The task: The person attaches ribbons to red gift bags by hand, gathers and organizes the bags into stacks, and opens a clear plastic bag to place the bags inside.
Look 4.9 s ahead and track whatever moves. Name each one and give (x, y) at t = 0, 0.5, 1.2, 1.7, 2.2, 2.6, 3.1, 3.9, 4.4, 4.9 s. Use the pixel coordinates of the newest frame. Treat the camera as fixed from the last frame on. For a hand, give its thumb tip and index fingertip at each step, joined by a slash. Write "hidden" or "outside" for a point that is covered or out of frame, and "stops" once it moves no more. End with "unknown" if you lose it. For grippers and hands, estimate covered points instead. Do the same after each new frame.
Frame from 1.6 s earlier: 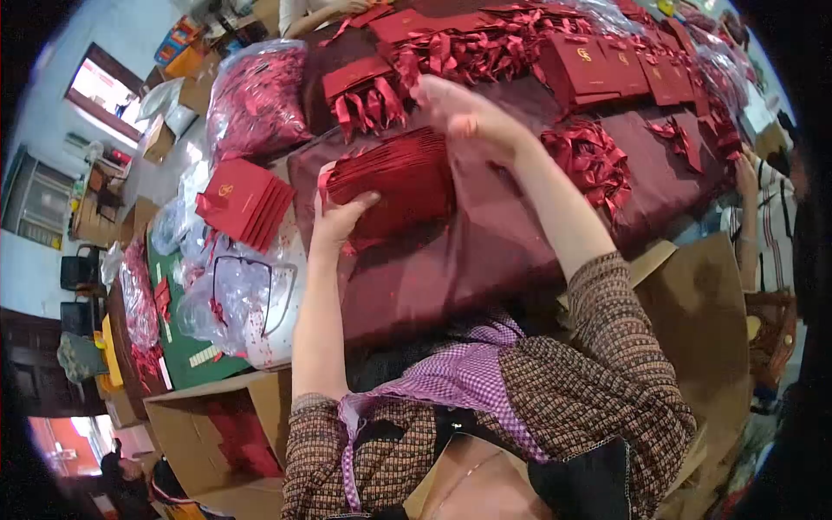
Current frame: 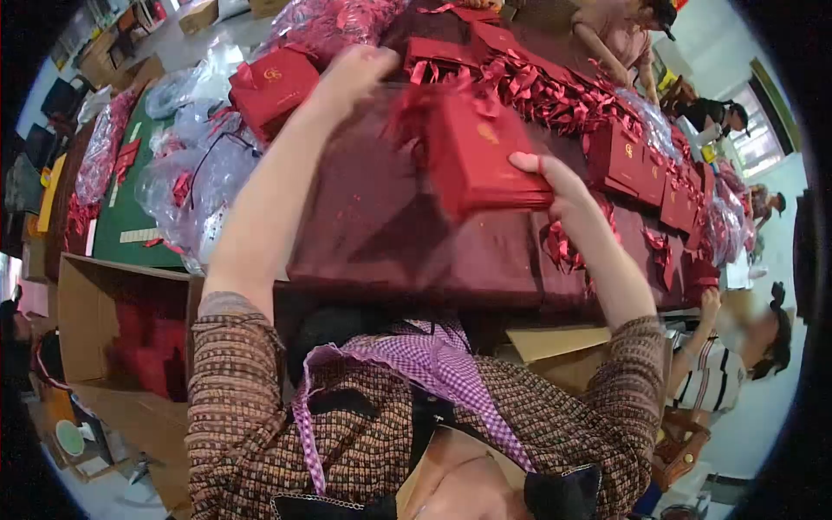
stack of red gift bags: (484, 153) (495, 173) (483, 205) (494, 204) (505, 225) (477, 232) (458, 195) (389, 113) (392, 120) (384, 126)
left hand: (392, 74)/(394, 70) (439, 140)/(446, 171) (424, 146)/(424, 151) (453, 210)/(456, 188) (462, 234)/(464, 197) (407, 143)/(410, 132) (429, 178)/(423, 166) (371, 114)/(358, 90) (381, 112)/(389, 87) (380, 109)/(386, 87)
right hand: (514, 161)/(500, 161) (535, 185)/(516, 185) (527, 222)/(505, 219) (530, 222)/(501, 215) (538, 237)/(511, 226) (530, 235)/(508, 231) (486, 204)/(482, 185) (397, 116)/(393, 114) (400, 112)/(415, 123) (554, 167)/(547, 166)

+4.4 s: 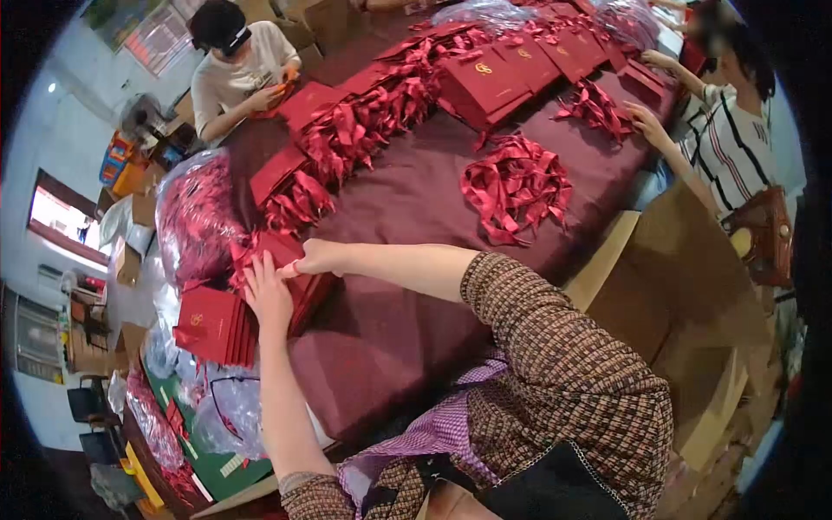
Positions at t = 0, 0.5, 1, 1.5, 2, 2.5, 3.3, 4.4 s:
stack of red gift bags: (484, 86) (484, 86) (484, 86) (484, 86) (480, 86) (475, 85) (481, 81) (432, 163)
left hand: (279, 274)/(265, 252) (277, 272)/(264, 253) (264, 262)/(252, 245) (403, 143)/(395, 141) (475, 90)/(477, 106) (481, 85)/(481, 91) (484, 80)/(480, 82) (429, 185)/(435, 168)
right hand: (282, 276)/(307, 256) (421, 187)/(420, 186) (548, 125)/(540, 130) (552, 107)/(545, 107) (519, 99)/(510, 83) (507, 93)/(499, 80) (530, 68)/(522, 54) (505, 119)/(488, 118)

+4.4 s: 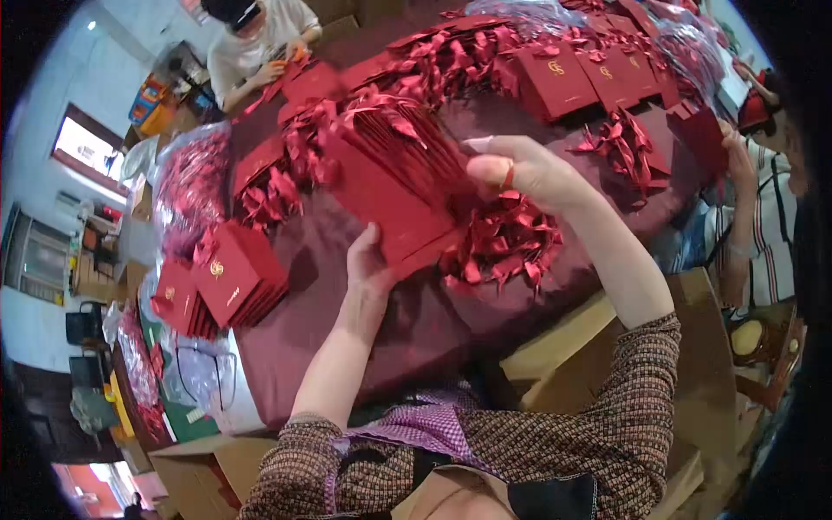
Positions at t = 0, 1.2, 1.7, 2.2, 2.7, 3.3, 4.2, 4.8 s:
stack of red gift bags: (397, 188) (282, 322) (300, 329) (316, 308) (317, 308) (299, 346) (307, 333) (316, 324)
left hand: (372, 223)/(397, 197) (339, 335)/(351, 328) (250, 331)/(242, 312) (237, 300)/(241, 292) (316, 355)/(265, 288) (310, 364)/(268, 328) (319, 386)/(262, 311) (311, 346)/(278, 320)
right hand: (472, 162)/(461, 151) (306, 339)/(268, 297) (346, 325)/(311, 291) (351, 319)/(320, 278) (349, 321)/(311, 277) (330, 343)/(294, 320) (328, 357)/(333, 279) (328, 364)/(287, 275)

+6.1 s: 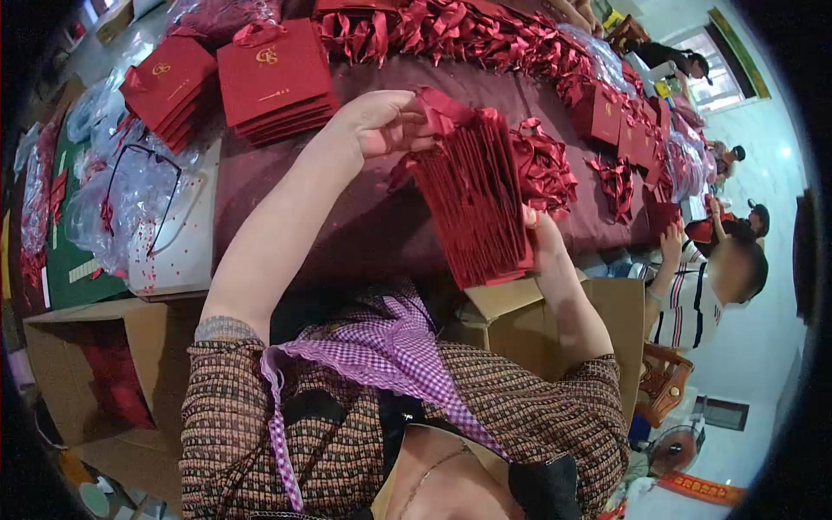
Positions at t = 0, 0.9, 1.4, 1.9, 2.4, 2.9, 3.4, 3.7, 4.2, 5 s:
stack of red gift bags: (474, 198) (486, 213) (475, 228) (473, 226) (465, 245) (527, 65) (405, 83) (419, 52) (387, 53) (253, 205)
left hand: (420, 98)/(428, 101) (436, 188)/(460, 186) (415, 178)/(430, 159) (433, 129)/(446, 109) (445, 149)/(442, 161) (388, 109)/(380, 79) (293, 111)/(294, 92) (349, 145)/(351, 130) (181, 208)/(167, 173) (268, 229)/(230, 179)
right hand: (519, 203)/(493, 202) (528, 216)/(496, 208) (518, 228)/(489, 219) (522, 214)/(499, 206) (512, 229)/(490, 220) (560, 75)/(538, 70) (423, 76)/(414, 77) (441, 56)/(431, 57) (432, 39)/(413, 30) (253, 186)/(255, 175)

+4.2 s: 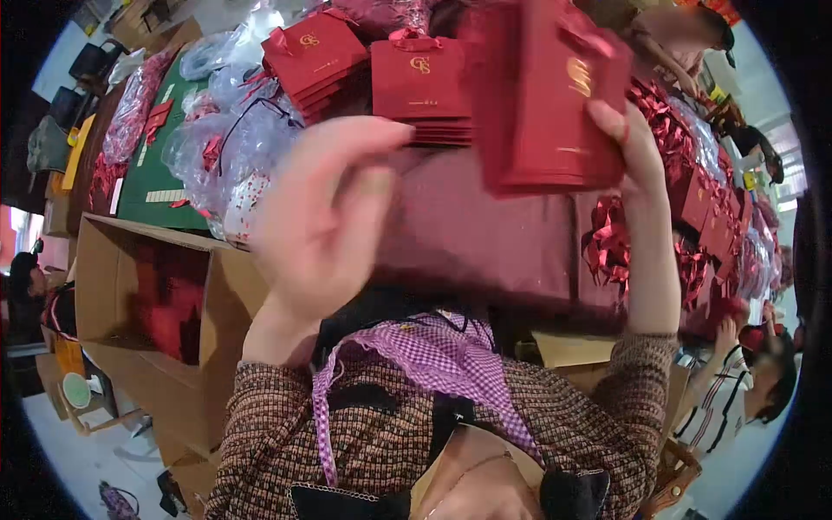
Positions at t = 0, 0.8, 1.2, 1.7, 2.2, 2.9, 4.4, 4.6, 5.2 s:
stack of red gift bags: (546, 104) (382, 196) (382, 198) (379, 190) (378, 177) (388, 181) (378, 167) stops
left hand: (384, 178)/(389, 144) (394, 222)/(373, 166) (393, 222)/(375, 172) (391, 215)/(385, 171) (383, 206)/(383, 165) (389, 192)/(383, 163) (694, 192)/(686, 195) (697, 195)/(690, 198) (691, 189)/(687, 186)
right hand: (588, 107)/(569, 90) (388, 180)/(389, 170) (424, 168)/(427, 138) (451, 189)/(446, 181) (417, 189)/(429, 179) (620, 221)/(614, 210) (689, 212)/(688, 217) (687, 212)/(687, 216) (692, 213)/(691, 222)

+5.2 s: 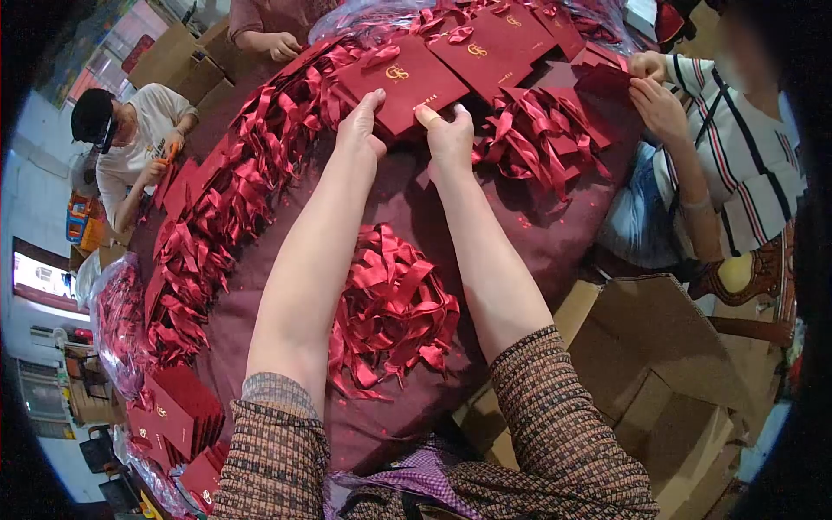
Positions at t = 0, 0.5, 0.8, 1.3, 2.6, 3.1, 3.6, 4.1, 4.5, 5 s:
stack of red gift bags: (404, 86) (350, 104) (251, 218) (232, 434) (234, 473) (231, 473) (230, 473) (226, 483) (254, 461) (252, 449)
left hand: (384, 90)/(384, 92) (315, 126)/(331, 118) (217, 288)/(233, 254) (245, 432)/(238, 387) (284, 481)/(292, 475) (210, 461)/(207, 455) (212, 473)/(195, 431) (256, 474)/(181, 439) (262, 461)/(218, 441) (286, 482)/(210, 437)
right hand: (420, 107)/(447, 102) (459, 93)/(445, 104) (421, 87)/(403, 101) (224, 453)/(222, 361) (263, 463)/(219, 435) (275, 453)/(232, 424) (274, 456)/(232, 424) (251, 469)/(217, 455) (281, 467)/(200, 424) (296, 446)/(255, 381)

